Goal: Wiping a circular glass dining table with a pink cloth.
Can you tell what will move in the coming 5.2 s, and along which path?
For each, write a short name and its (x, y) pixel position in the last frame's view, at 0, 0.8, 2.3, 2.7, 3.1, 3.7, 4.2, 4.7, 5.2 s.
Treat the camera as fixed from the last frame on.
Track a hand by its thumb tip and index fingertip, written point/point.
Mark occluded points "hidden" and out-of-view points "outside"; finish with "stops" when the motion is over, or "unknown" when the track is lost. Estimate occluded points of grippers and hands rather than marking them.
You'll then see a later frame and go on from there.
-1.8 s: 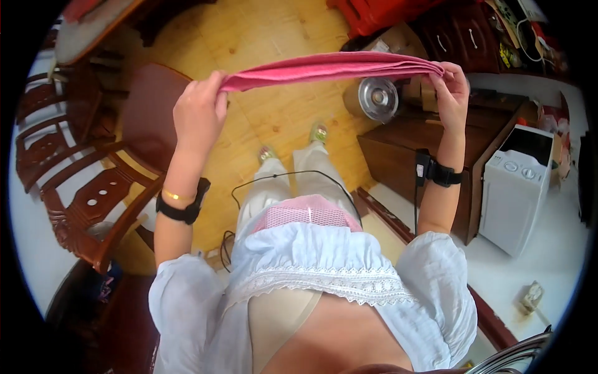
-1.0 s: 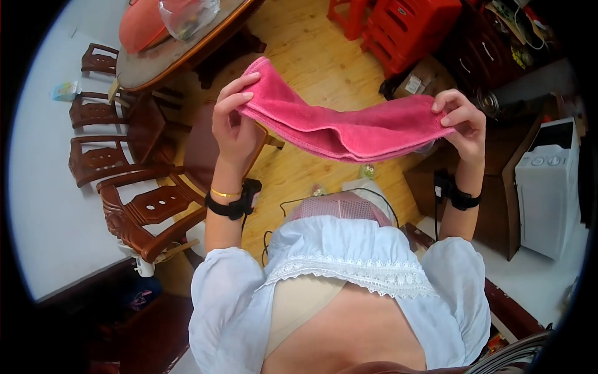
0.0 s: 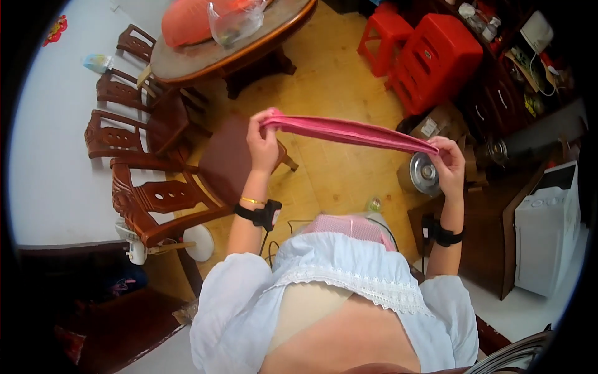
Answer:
pink cloth: (351, 132) (359, 162) (357, 156) (382, 142) (388, 82) (372, 12) outside outside outside
left hand: (273, 122)/(272, 114) (347, 147)/(352, 105) (352, 119)/(349, 114) (363, 132)/(360, 115) (397, 98)/(400, 90) (355, 8)/(353, 6) outside outside outside
right hand: (433, 153)/(435, 148) (366, 130)/(360, 115) (386, 141)/(362, 132) (396, 130)/(378, 119) (409, 90)/(393, 78) (383, 12)/(368, 11) outside outside outside

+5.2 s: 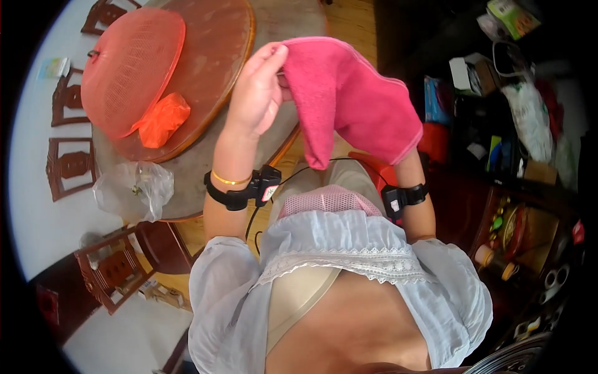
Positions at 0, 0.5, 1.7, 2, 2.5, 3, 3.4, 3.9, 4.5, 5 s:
pink cloth: (348, 96) (326, 33) outside outside outside outside outside outside outside outside
left hand: (284, 46)/(298, 47) outside outside/(223, 1) outside (283, 12)/(279, 22) (259, 10)/(259, 4) outside outside outside/(246, 5) outside
right hand: (367, 102)/(364, 81) (388, 24)/(369, 25) outside outside outside outside outside outside outside outside

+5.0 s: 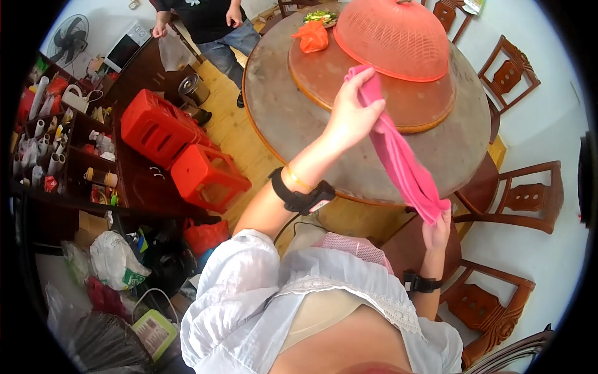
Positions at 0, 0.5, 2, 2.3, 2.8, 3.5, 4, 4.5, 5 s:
pink cloth: (397, 154) (412, 147) (399, 176) (417, 191) (419, 192) (411, 187) (399, 190) (419, 185) (410, 181)
left hand: (376, 101)/(367, 73) (436, 86)/(429, 48) (384, 126)/(401, 97) (404, 186)/(440, 170) (410, 215)/(430, 174) (407, 164)/(412, 161) (414, 182)/(421, 177) (386, 168)/(397, 146) (398, 153)/(403, 146)
right hand: (438, 210)/(440, 200) (407, 208)/(407, 195) (430, 193)/(431, 181) (436, 173)/(428, 164) (436, 183)/(426, 173) (443, 195)/(431, 182) (411, 200)/(415, 178) (435, 180)/(429, 165) (442, 176)/(441, 166)

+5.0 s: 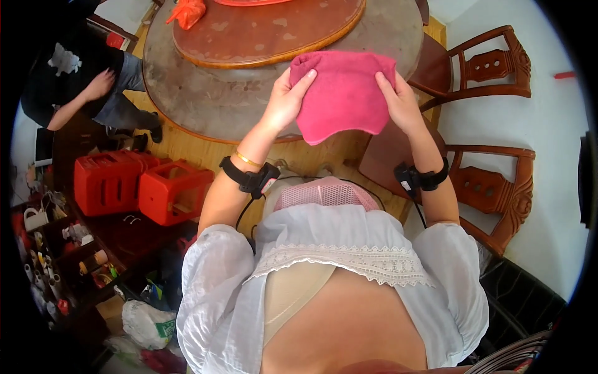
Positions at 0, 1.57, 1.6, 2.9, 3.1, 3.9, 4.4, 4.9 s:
pink cloth: (343, 95) (355, 120) (359, 119) (437, 134) (462, 121) (387, 68) (355, 70) (365, 66)
left hand: (313, 73)/(317, 62) (320, 113)/(311, 100) (320, 114)/(311, 101) (309, 126)/(313, 123) (303, 123)/(307, 121) (335, 92)/(322, 75) (336, 73)/(330, 66) (353, 66)/(346, 62)
right hand: (378, 74)/(373, 64) (371, 115)/(368, 94) (372, 119)/(369, 96) (454, 137)/(460, 131) (479, 125)/(486, 121) (405, 66)/(403, 52) (377, 59)/(370, 49) (384, 54)/(378, 47)

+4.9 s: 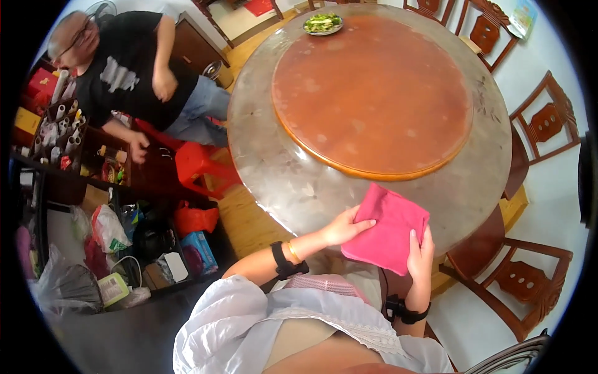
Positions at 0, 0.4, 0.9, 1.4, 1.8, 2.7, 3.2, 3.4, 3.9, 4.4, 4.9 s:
pink cloth: (387, 228) (370, 237) (342, 237) (392, 246) (394, 246) (341, 241) (351, 239) (370, 243) (388, 232) stops
left hand: (374, 223)/(377, 211) (354, 235)/(360, 214) (317, 234)/(320, 210) (162, 248)/(155, 220) (130, 292)/(104, 261) (317, 240)/(330, 217) (332, 233)/(338, 220) (351, 234)/(349, 223) (341, 242)/(342, 233) (310, 246)/(312, 238) (315, 247)/(319, 239)
right hand: (413, 231)/(417, 218) (395, 240)/(401, 223) (359, 244)/(364, 219) (407, 242)/(414, 221) (412, 247)/(420, 227) (358, 244)/(362, 217) (370, 242)/(378, 227) (389, 241)/(397, 231) (405, 239)/(421, 229) (377, 248)/(381, 238) (363, 241)/(374, 221)

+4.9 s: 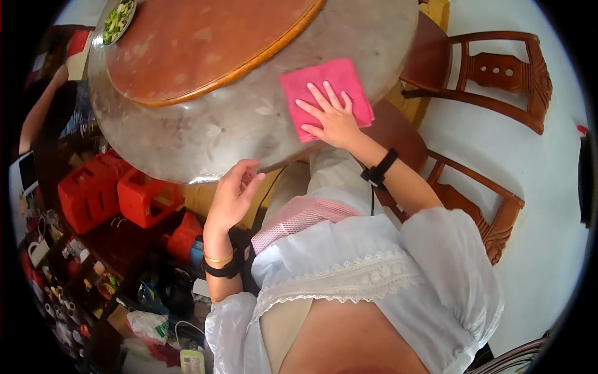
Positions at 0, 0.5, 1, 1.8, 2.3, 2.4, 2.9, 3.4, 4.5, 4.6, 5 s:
pink cloth: (326, 98) (371, 49) (277, 131) (332, 104) (347, 70) (308, 100) (272, 104) (359, 34) outside outside outside
left hand: (259, 178)/(257, 167) (237, 192)/(234, 182) (227, 184)/(229, 173) (232, 169)/(235, 159) (226, 197)/(223, 185) (225, 199)/(222, 186) (225, 197)/(222, 186) (244, 192)/(239, 181) (252, 188)/(241, 179) (252, 199)/(240, 192) (243, 232)/(228, 224)
right hand: (305, 128)/(299, 101) (344, 65)/(347, 40) (261, 163)/(250, 145) (314, 122)/(312, 99) (327, 86)/(324, 63) (292, 123)/(281, 101) (269, 135)/(252, 113) (342, 48)/(339, 27) (377, 8)/outside (377, 7)/outside (378, 8)/outside

